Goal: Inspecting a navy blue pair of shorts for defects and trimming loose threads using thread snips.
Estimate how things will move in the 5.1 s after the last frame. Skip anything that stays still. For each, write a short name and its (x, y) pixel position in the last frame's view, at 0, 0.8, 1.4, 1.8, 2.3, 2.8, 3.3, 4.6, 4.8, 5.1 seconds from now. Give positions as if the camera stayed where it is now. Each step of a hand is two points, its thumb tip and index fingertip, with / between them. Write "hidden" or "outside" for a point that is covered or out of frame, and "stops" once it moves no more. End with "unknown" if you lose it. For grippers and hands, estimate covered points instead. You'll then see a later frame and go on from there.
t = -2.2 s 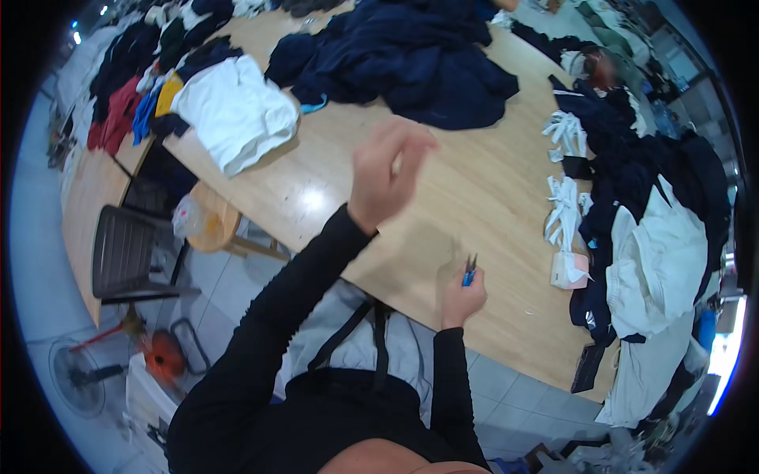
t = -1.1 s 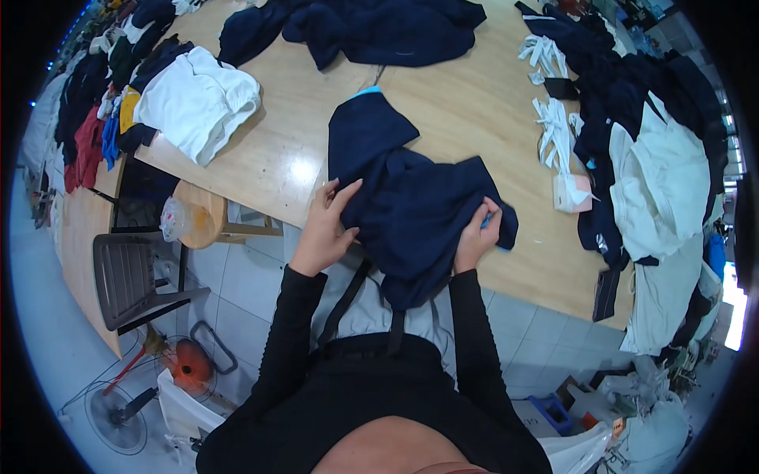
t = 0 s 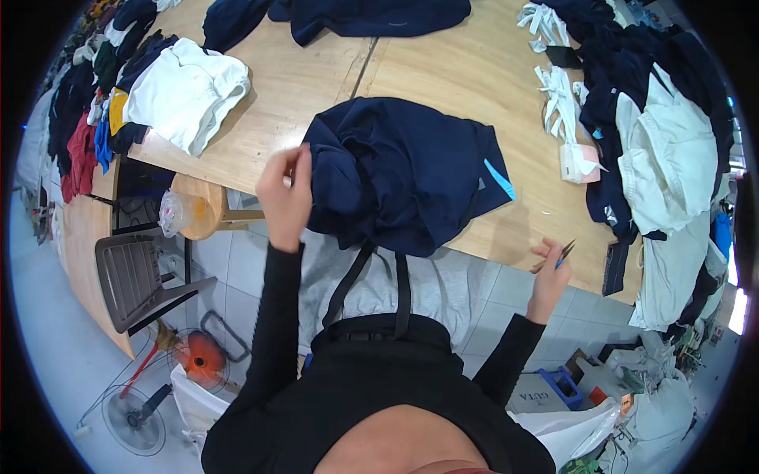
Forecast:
navy shorts with light blue stripes: (401, 173) (390, 165) (407, 176) (410, 187) (399, 215) (401, 224) (403, 225) (399, 228) stops
blue-handled thread snips: (561, 257) (473, 224) (497, 224) (515, 222) (572, 235) (591, 249) (589, 242) (609, 295) stops
left hand: (306, 155)/(303, 150) (333, 189)/(316, 165) (361, 204)/(350, 189) (316, 188)/(331, 181) (261, 190)/(272, 196) (244, 193)/(246, 220) (248, 195)/(251, 218) (280, 214)/(251, 229) (272, 218)/(245, 235) (269, 221)/(243, 238)
right hand: (556, 244)/(545, 239) (461, 225)/(465, 212) (489, 210)/(495, 203) (512, 212)/(508, 213) (560, 224)/(551, 225) (580, 235)/(573, 250) (579, 237)/(567, 239) (609, 266)/(595, 267) (606, 268)/(594, 268) (596, 261)/(597, 264)

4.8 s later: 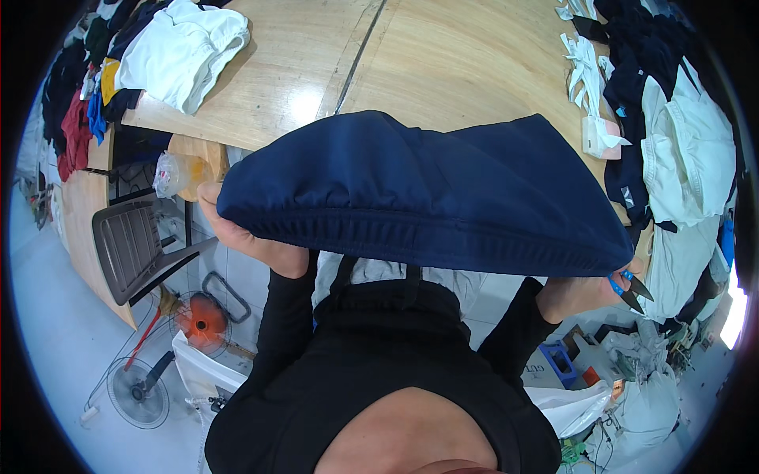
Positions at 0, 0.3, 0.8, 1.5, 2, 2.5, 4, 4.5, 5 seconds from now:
navy shorts with light blue stripes: (425, 192) (425, 195) (426, 190) (435, 157) (423, 168) (425, 160) (442, 193) (427, 162) (435, 174)
blue-handled thread snips: (627, 288) (628, 291) (627, 287) (569, 208) (575, 211) (567, 217) (602, 247) (592, 245) (613, 253)
left hand: (271, 175)/(241, 195) (267, 179)/(239, 198) (268, 168)/(243, 192) (395, 158)/(371, 131) (308, 134)/(330, 124) (281, 134)/(298, 119) (256, 154)/(282, 148) (297, 134)/(287, 114) (314, 160)/(276, 130)
right hand: (628, 257)/(615, 254) (619, 248)/(619, 251) (621, 241)/(620, 247) (547, 199)/(554, 195) (565, 203)/(563, 195) (563, 206)/(561, 201) (585, 225)/(573, 207) (553, 214)/(578, 201) (598, 218)/(611, 213)

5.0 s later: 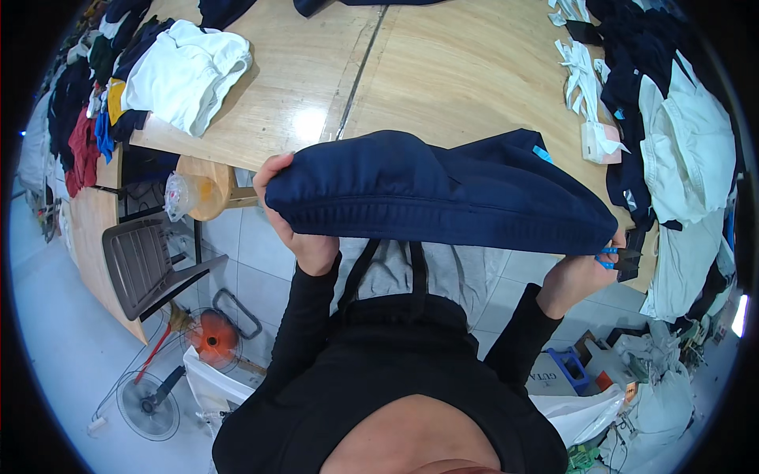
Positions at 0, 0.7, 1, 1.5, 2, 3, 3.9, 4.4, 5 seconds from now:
navy shorts with light blue stripes: (436, 192) (460, 164) (474, 186) (472, 194) (411, 161) (417, 157) (379, 164) (385, 166) (390, 165)
blue-handled thread snips: (614, 258) (524, 221) (568, 205) (593, 215) (600, 225) (545, 221) (545, 218) (542, 215) (551, 221)
left hand: (319, 185)/(282, 156) (431, 238)/(442, 184) (413, 203)/(409, 190) (368, 183)/(375, 201) (257, 118)/(246, 110) (414, 200)/(413, 183) (294, 169)/(277, 137) (326, 132)/(324, 123) (320, 133)/(317, 137)
right hand: (598, 225)/(611, 219) (487, 204)/(494, 198) (537, 186)/(532, 184) (566, 191)/(560, 187) (585, 199)/(572, 182) (499, 208)/(511, 186) (531, 201)/(515, 191) (531, 199)/(511, 189) (544, 204)/(524, 197)

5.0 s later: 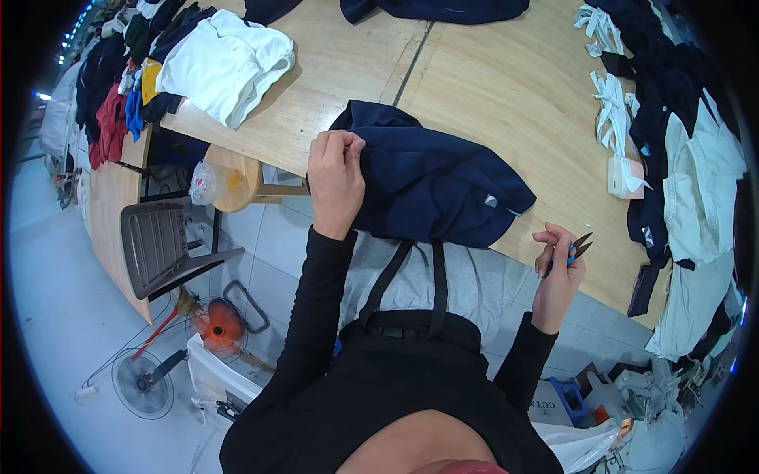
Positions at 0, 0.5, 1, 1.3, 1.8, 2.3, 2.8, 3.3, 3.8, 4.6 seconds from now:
navy shorts with light blue stripes: (425, 180) (430, 182) (431, 182) (429, 141) (425, 139) (417, 138) (419, 139) (414, 137) (404, 143) (419, 154)
blue-handled thread snips: (574, 251) (579, 256) (548, 204) (583, 230) (569, 228) (594, 191) stops
left hand: (360, 141)/(356, 145) (370, 144)/(365, 141) (362, 159)/(369, 139) (360, 61)/(351, 26) (410, 179)/(410, 170) (443, 195)/(441, 194) (443, 192)/(437, 186) (381, 211)/(377, 192) (304, 203)/(298, 196) (295, 197)/(296, 182)
right hand: (568, 234)/(550, 225) (572, 238)/(554, 229) (529, 196)/(536, 187) (562, 218)/(562, 210) (564, 232)/(580, 223) (505, 174)/(517, 166) (515, 180)/(522, 179) (510, 186)/(516, 179) (499, 204)/(507, 190) (543, 216)/(555, 216)

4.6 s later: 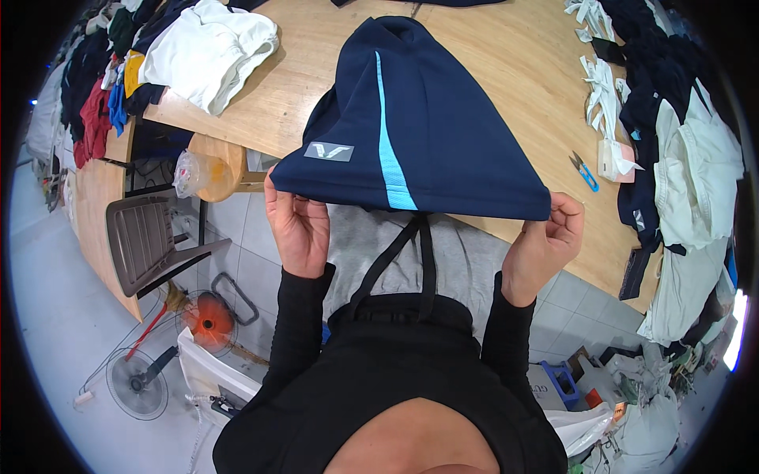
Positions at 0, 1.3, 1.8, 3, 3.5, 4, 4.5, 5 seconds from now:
navy shorts with light blue stripes: (406, 133) (403, 151) (404, 131) (379, 122) (381, 132) (370, 129) (369, 126) (378, 122)
blue-handled thread snips: (585, 172) (585, 172) (585, 172) (585, 172) (585, 172) (585, 172) (589, 173) (547, 186)
left hand: (278, 180)/(279, 164) (264, 187)/(274, 208) (297, 177)/(312, 143) (450, 196)/(447, 165) (456, 254)/(431, 228) (359, 127)/(371, 107) (426, 153)/(430, 133) (411, 163)/(406, 138)
right hand: (534, 195)/(547, 196) (545, 201)/(543, 218) (534, 191)/(521, 179) (486, 174)/(478, 174) (504, 178)/(504, 164) (567, 192)/(591, 181) (565, 177)/(581, 160) (550, 190)/(550, 182)

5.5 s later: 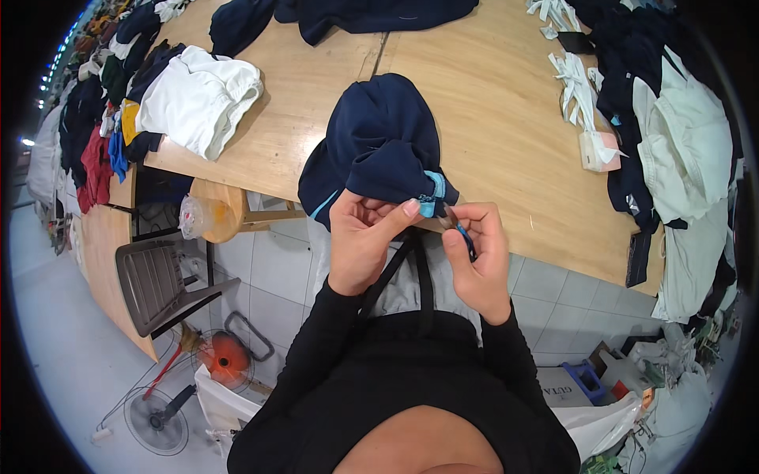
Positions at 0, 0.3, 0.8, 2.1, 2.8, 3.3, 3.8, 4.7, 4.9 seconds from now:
navy shorts with light blue stripes: (379, 148) (378, 152) (380, 151) (375, 150) (369, 150) (368, 153) (370, 153) (371, 153) (360, 156)
blue-handled thread snips: (460, 233) (457, 233) (465, 236) (469, 215) (471, 203) (463, 206) (437, 222) (518, 186) (550, 213)
left hand: (413, 205)/(401, 175) (416, 221)/(406, 183) (425, 233)/(414, 192) (369, 189)/(337, 148) (353, 178)/(361, 174) (352, 186)/(361, 178) (380, 210)/(374, 192) (367, 205)/(352, 174) (265, 173)/(258, 157)
right hand: (449, 227)/(457, 211) (435, 231)/(451, 219) (438, 236)/(456, 227) (464, 222)/(469, 205) (479, 215)/(481, 202) (468, 221)/(473, 204) (421, 227)/(443, 211) (512, 201)/(525, 186) (537, 203)/(545, 196)

